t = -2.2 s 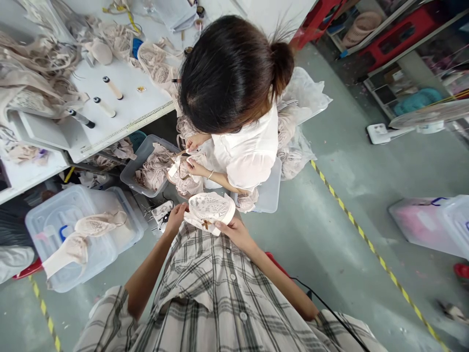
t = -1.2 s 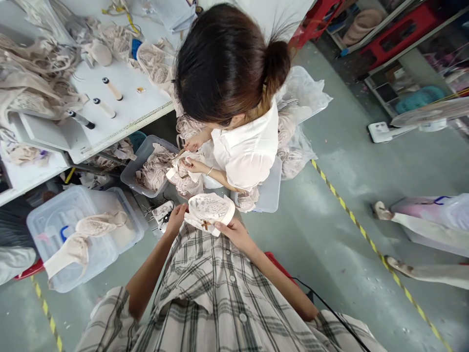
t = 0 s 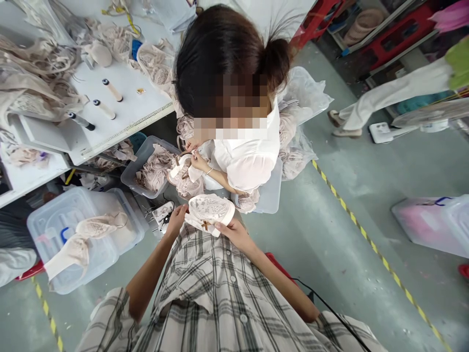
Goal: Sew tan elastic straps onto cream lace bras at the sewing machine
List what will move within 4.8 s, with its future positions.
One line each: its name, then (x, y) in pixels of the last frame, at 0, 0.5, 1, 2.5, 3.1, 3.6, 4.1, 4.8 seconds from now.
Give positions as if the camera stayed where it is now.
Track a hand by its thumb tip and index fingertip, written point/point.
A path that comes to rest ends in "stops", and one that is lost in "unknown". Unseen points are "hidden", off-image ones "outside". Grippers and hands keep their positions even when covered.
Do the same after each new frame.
cream lace bra with tan straps: (210, 212) (210, 211) (210, 211) (214, 210) (201, 223) (190, 330) outside outside
cream lace bra with tan straps: (185, 176) (185, 176) (185, 176) (166, 189) (187, 296) outside hidden outside
left hand: (187, 203)/(190, 210) (187, 203)/(190, 209) (187, 203)/(190, 210) (146, 198)/(152, 201) (173, 281)/(183, 280) outside outside outside
right hand: (216, 223)/(211, 228) (215, 222)/(211, 227) (215, 222)/(210, 226) (224, 212)/(218, 207) (211, 274)/(192, 244) (175, 347)/(165, 315) outside outside

